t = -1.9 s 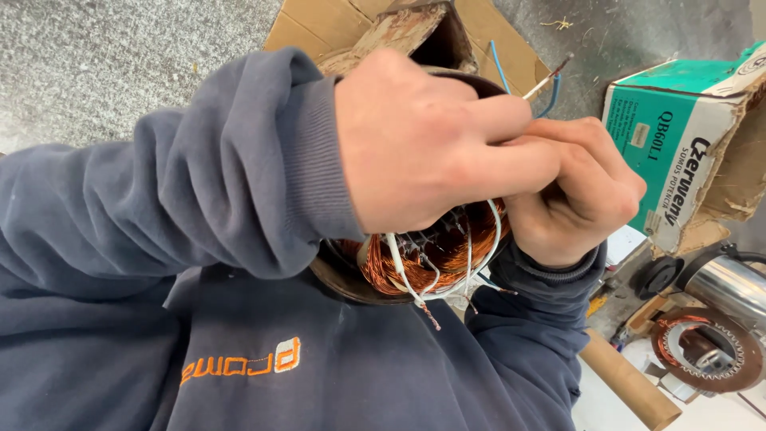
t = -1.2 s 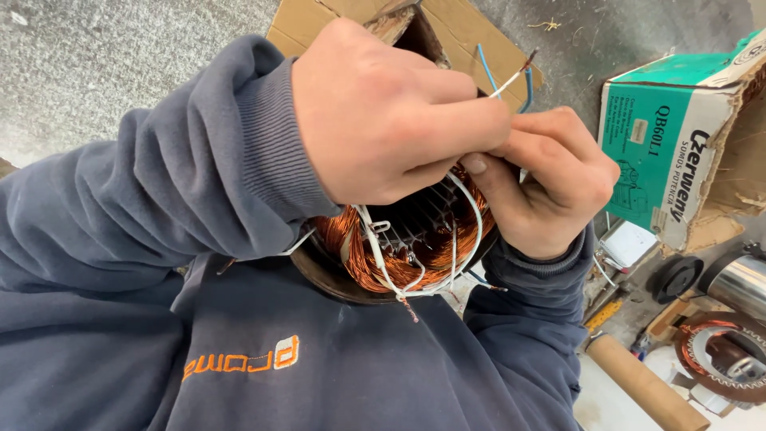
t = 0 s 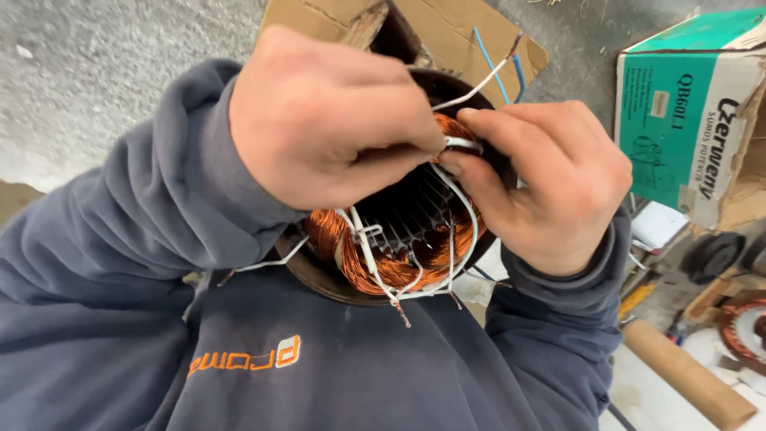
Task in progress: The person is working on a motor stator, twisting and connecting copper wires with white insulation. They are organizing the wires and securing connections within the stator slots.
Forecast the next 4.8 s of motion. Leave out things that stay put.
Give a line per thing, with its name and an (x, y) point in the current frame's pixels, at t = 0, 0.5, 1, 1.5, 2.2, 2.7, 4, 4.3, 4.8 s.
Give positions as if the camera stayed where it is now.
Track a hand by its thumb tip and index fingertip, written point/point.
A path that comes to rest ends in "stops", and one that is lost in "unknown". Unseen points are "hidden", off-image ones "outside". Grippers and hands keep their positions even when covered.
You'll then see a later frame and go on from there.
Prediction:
white sleeved lead wire: (458, 142) (465, 140) (474, 148) (493, 151) (485, 143) (475, 149) hidden (464, 130) hidden
left hand: (417, 143)/(417, 143) (436, 149)/(453, 137) (424, 158)/(436, 148) (491, 157)/(467, 144) (502, 155)/(445, 115) (464, 147)/(412, 121) (479, 143)/(427, 127) (452, 144)/(399, 119) (478, 121)/(449, 93)
right hand: (448, 146)/(475, 114) (481, 148)/(480, 124) (493, 165)/(508, 135) (488, 154)/(505, 137) (484, 144)/(508, 138) (483, 152)/(507, 140) (466, 117)/(492, 119) (466, 119)/(489, 118) (465, 103)/(494, 104)

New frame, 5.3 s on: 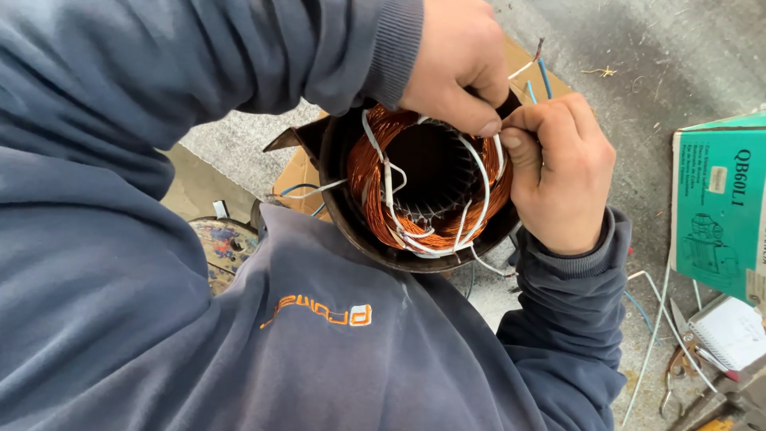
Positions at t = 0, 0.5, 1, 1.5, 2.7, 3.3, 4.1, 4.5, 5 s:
white sleeved lead wire: hidden hidden (511, 117) (474, 111) (446, 106) (453, 120) stops
left hand: (487, 133)/(464, 117) (514, 118)/(498, 107) (495, 126)/(488, 105) (436, 118)/(416, 98) (426, 98)/(442, 96) (436, 114)/(429, 105) (428, 111)/(429, 102) (426, 116)/(427, 97) (422, 102)/(426, 90)
right hand: (504, 125)/(518, 130) (505, 129)/(517, 130) (511, 114)/(524, 124) (503, 115)/(516, 121) (462, 115)/(478, 99) (461, 127)/(477, 120) (467, 126)/(480, 121) (444, 121)/(466, 115) (461, 126)/(479, 122)

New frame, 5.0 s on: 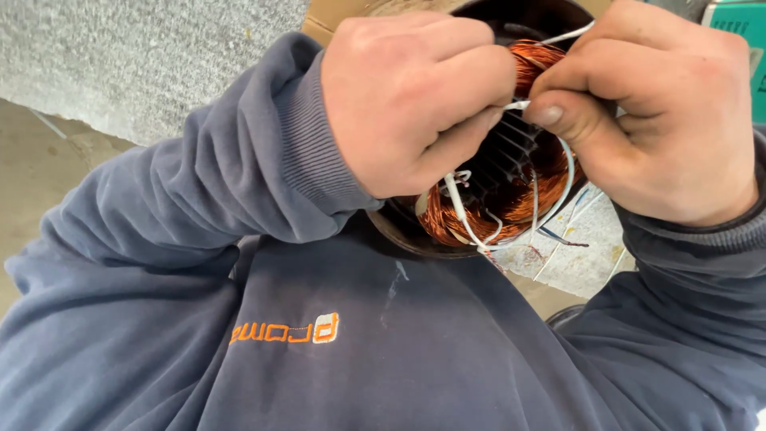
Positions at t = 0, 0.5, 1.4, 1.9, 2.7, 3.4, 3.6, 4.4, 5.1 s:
white sleeved lead wire: (517, 105) (533, 109) (534, 102) (527, 93) (540, 94) (521, 107) (542, 100) (504, 108) (512, 110)
left hand: (473, 105)/(480, 93) (472, 107)/(480, 94) (479, 102)/(477, 99) (470, 104)/(475, 96) (488, 98)/(498, 94) (479, 104)/(492, 101) (480, 102)/(490, 103) (469, 122)/(479, 105) (503, 133)/(500, 104)
right hand: (524, 104)/(551, 91) (565, 106)/(565, 92) (590, 121)/(599, 78) (568, 99)/(564, 71) (602, 111)/(606, 89) (577, 116)/(576, 91) (602, 123)/(609, 86) (555, 112)/(532, 75) (548, 110)/(560, 99)

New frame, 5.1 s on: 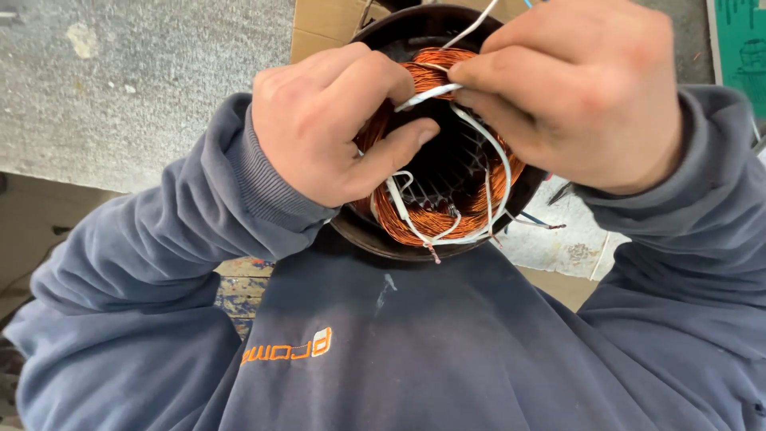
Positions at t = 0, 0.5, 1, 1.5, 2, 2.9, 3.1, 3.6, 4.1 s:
white sleeved lead wire: (429, 95) (409, 75) (413, 75) (414, 84) hidden hidden hidden (412, 58) outside
left hand: (424, 118)/(405, 93) (406, 106)/(397, 92) (434, 110)/(407, 82) (413, 113)/(364, 113) (432, 85)/(398, 73) (442, 96)/(398, 71) (430, 102)/(378, 77) (392, 118)/(331, 93) (318, 71)/(294, 25)
right hand: (474, 87)/(475, 75) (468, 80)/(443, 58) (443, 105)/(453, 81) (448, 104)/(463, 88) (449, 84)/(468, 68) (447, 70)/(455, 56) (445, 69)/(455, 56) (443, 57)/(457, 46) outside

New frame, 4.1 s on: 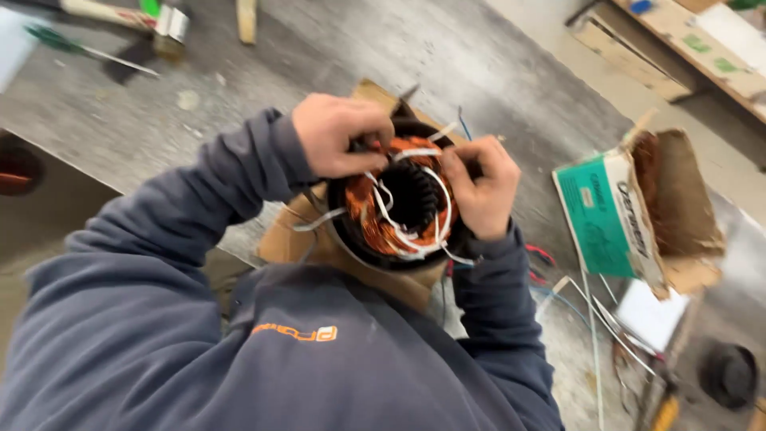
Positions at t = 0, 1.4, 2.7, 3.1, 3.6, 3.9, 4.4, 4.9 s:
white sleeved lead wire: (415, 153) (417, 152) (411, 157) (407, 153) (408, 177) stops
left hand: (381, 164)/(381, 143) (383, 151)/(402, 144) (380, 155)/(405, 150) (382, 149)/(405, 145) (355, 146)/(380, 136) (339, 158)/(359, 154) (358, 196)/(370, 197) (372, 242)/(396, 244)
right hand: (449, 154)/(456, 155) (438, 160)/(437, 152) (423, 163)/(426, 157) (419, 173)/(421, 158) (500, 267)/(504, 252) (449, 337)/(454, 329) (389, 266)/(403, 258) (402, 267)/(412, 270)

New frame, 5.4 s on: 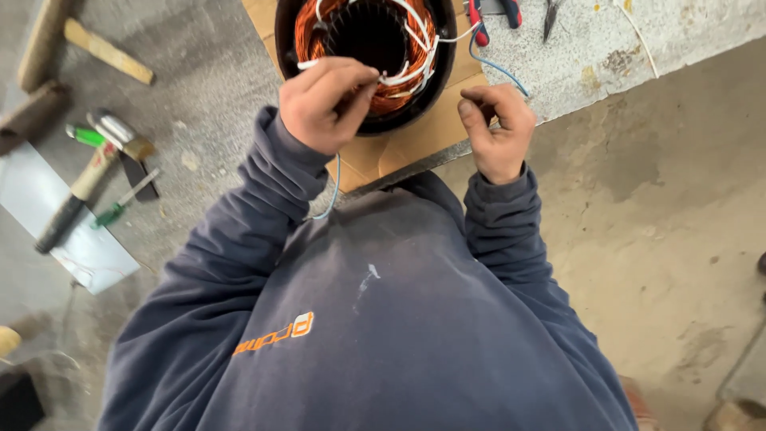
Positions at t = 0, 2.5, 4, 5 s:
motor stator with copper windings: (365, 48) (392, 61) outside outside
white sleeved lead wire: hidden hidden (354, 35) (361, 64)
brown cardboard sheet: (371, 84) (376, 103) (304, 13) (304, 13)
left hand: (368, 85)/(369, 72) (287, 52)/(287, 49) (336, 55)/(333, 26) (347, 83)/(342, 57)
right hand: (464, 102)/(469, 95) (470, 32)/(467, 5) (396, 51)/(377, 26) (400, 54)/(391, 37)

